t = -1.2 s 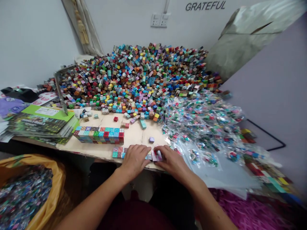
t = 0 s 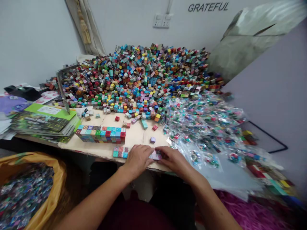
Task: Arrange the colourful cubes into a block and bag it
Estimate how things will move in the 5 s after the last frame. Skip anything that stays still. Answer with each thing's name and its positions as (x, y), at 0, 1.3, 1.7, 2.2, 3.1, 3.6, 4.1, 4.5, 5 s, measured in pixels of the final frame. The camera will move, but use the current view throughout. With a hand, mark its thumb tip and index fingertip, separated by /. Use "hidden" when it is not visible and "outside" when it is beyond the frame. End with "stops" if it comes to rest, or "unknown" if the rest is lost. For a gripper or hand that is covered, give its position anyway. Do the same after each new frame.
double row of colourful cubes: (137, 153) (134, 153) (134, 153) (137, 154) (101, 129) stops
left hand: (154, 161)/(155, 150) (117, 159)/(120, 152) (116, 160)/(121, 152) (114, 160)/(116, 150) (70, 137)/(74, 124) (70, 137)/(74, 125) (72, 137)/(75, 126) (72, 137)/(75, 126) (87, 152)/(87, 145)
right hand: (161, 160)/(155, 150) (146, 159)/(145, 148) (145, 159)/(144, 147) (158, 159)/(153, 151) (116, 132)/(118, 125) (117, 132)/(118, 125) (116, 132)/(117, 125) (115, 132)/(117, 125) (132, 137)/(133, 131)

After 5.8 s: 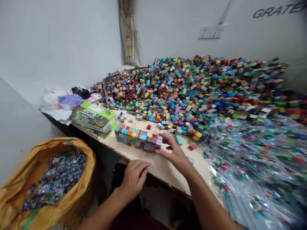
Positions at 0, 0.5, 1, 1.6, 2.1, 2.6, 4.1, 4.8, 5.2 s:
double row of pastel and blue cubes: hidden hidden hidden (179, 159) (184, 165) (185, 161) (179, 169) (178, 168) (175, 169)
short strip of green and purple cubes: hidden hidden hidden (201, 186) (202, 191) (197, 173) (190, 175) (197, 172) (190, 170)
left hand: (146, 170)/(151, 166) (175, 173)/(179, 171) (175, 171)/(176, 167) (174, 172)/(177, 165) (183, 174)/(182, 164) (186, 175)/(189, 162) (177, 172)/(181, 158) (181, 174)/(186, 163) (169, 176)/(174, 162)
right hand: (157, 149)/(159, 135) (157, 127)/(159, 121) (164, 134)/(165, 131) (178, 150)/(177, 145) (193, 173)/(187, 162) (189, 172)/(188, 163) (185, 175)/(183, 159) (197, 175)/(189, 164) (187, 171)/(184, 164)

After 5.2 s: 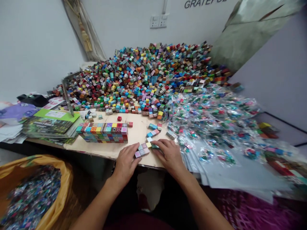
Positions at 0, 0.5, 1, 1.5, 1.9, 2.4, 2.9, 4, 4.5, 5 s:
double row of pastel and blue cubes: (143, 149) (143, 149) (143, 148) (145, 148) (146, 148) (147, 148) (146, 151) (145, 155) (148, 153) (152, 151)
short strip of green and purple cubes: (156, 146) (156, 146) (155, 145) (157, 146) (159, 147) (161, 148) (160, 148) (159, 152) (166, 158) hidden
left hand: (140, 157)/(141, 144) (141, 154)/(144, 144) (139, 154)/(141, 147) (142, 156)/(145, 151) (142, 154)/(145, 150) (150, 155)/(148, 139) (150, 157)/(149, 145) (150, 160)/(149, 149) (150, 159)/(149, 147) (151, 160)/(154, 151)
right hand: (154, 148)/(151, 142) (152, 147)/(151, 143) (151, 146)/(147, 141) (151, 145)/(147, 142) (153, 145)/(146, 142) (159, 149)/(157, 141) (160, 151)/(157, 144) (162, 157)/(158, 148) (169, 160)/(162, 150) (163, 154)/(155, 142)

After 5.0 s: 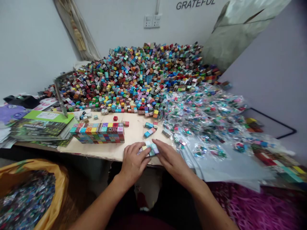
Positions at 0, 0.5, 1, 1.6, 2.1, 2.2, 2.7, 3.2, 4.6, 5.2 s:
double row of pastel and blue cubes: (149, 149) (149, 150) (147, 148) (147, 151) (135, 148) (135, 149) (137, 149) (137, 149) (140, 148) (141, 149)
short strip of blue and red cubes: (151, 125) (151, 125) (151, 125) (151, 125) (151, 125) (151, 125) (151, 125) (149, 126) (158, 148) hidden
left hand: (148, 158)/(151, 149) (158, 168)/(160, 153) (154, 155)/(156, 149) (151, 158)/(153, 145) (149, 154)/(151, 143) (148, 154)/(151, 143) (151, 155)/(152, 141) (152, 154)/(154, 145) (153, 154)/(154, 145) (162, 155)/(164, 146)
right hand: (159, 152)/(151, 140) (150, 134)/(148, 136) (153, 137)/(150, 134) (158, 138)/(155, 131) (156, 138)/(154, 130) (156, 138)/(153, 131) (162, 140)/(157, 132) (157, 132)/(154, 125) (159, 150)/(152, 139) (173, 154)/(166, 144)

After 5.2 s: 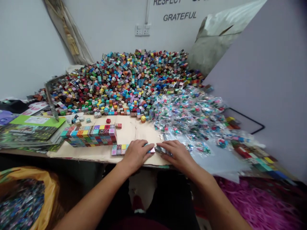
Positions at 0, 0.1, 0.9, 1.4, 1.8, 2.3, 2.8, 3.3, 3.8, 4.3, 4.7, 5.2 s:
double row of pastel and blue cubes: (133, 149) (133, 149) (134, 149) (135, 149) (133, 150) (129, 149) (128, 148) (133, 148) (133, 148) (132, 152) (83, 129) (78, 129)
left hand: (153, 154)/(155, 145) (153, 153)/(154, 145) (151, 154)/(152, 146) (150, 155)/(151, 146) (118, 158)/(120, 150) (112, 157)/(112, 149) (112, 157)/(112, 149) (112, 159)/(113, 150) (110, 160)/(110, 149) (106, 164)/(107, 152) (50, 142)/(53, 132) (54, 138)/(57, 130)
right hand: (163, 153)/(157, 144) (162, 153)/(156, 144) (157, 151)/(153, 145) (153, 152)/(149, 143) (154, 152)/(150, 148) (142, 153)/(139, 141) (137, 154)/(134, 144) (161, 150)/(155, 145) (162, 151)/(157, 144) (161, 158)/(157, 148) (122, 134)/(122, 124) (109, 131)/(107, 125)

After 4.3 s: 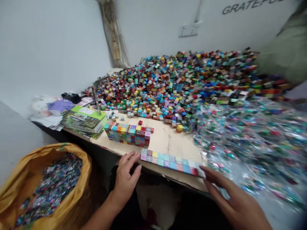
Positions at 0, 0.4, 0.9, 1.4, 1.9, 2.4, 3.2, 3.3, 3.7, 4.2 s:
double row of pastel and blue cubes: (169, 162) (132, 126) (124, 125) stops
left hand: (137, 164)/(139, 153) (100, 131)/(102, 123) (99, 128)/(101, 121) (101, 127)/(102, 122) (101, 128)/(103, 122) (102, 129)/(103, 122) (103, 132)/(102, 123) (102, 132)/(100, 123) (168, 164)/(177, 162) (176, 163)/(178, 155)
right hand: (205, 181)/(199, 167) (165, 140)/(163, 130) (148, 133)/(145, 126) (149, 134)/(147, 127) (150, 137)/(147, 129) (151, 138)/(148, 130) (152, 140)/(150, 129) (152, 140)/(151, 129) (163, 116)/(162, 111) (170, 117)/(172, 117)

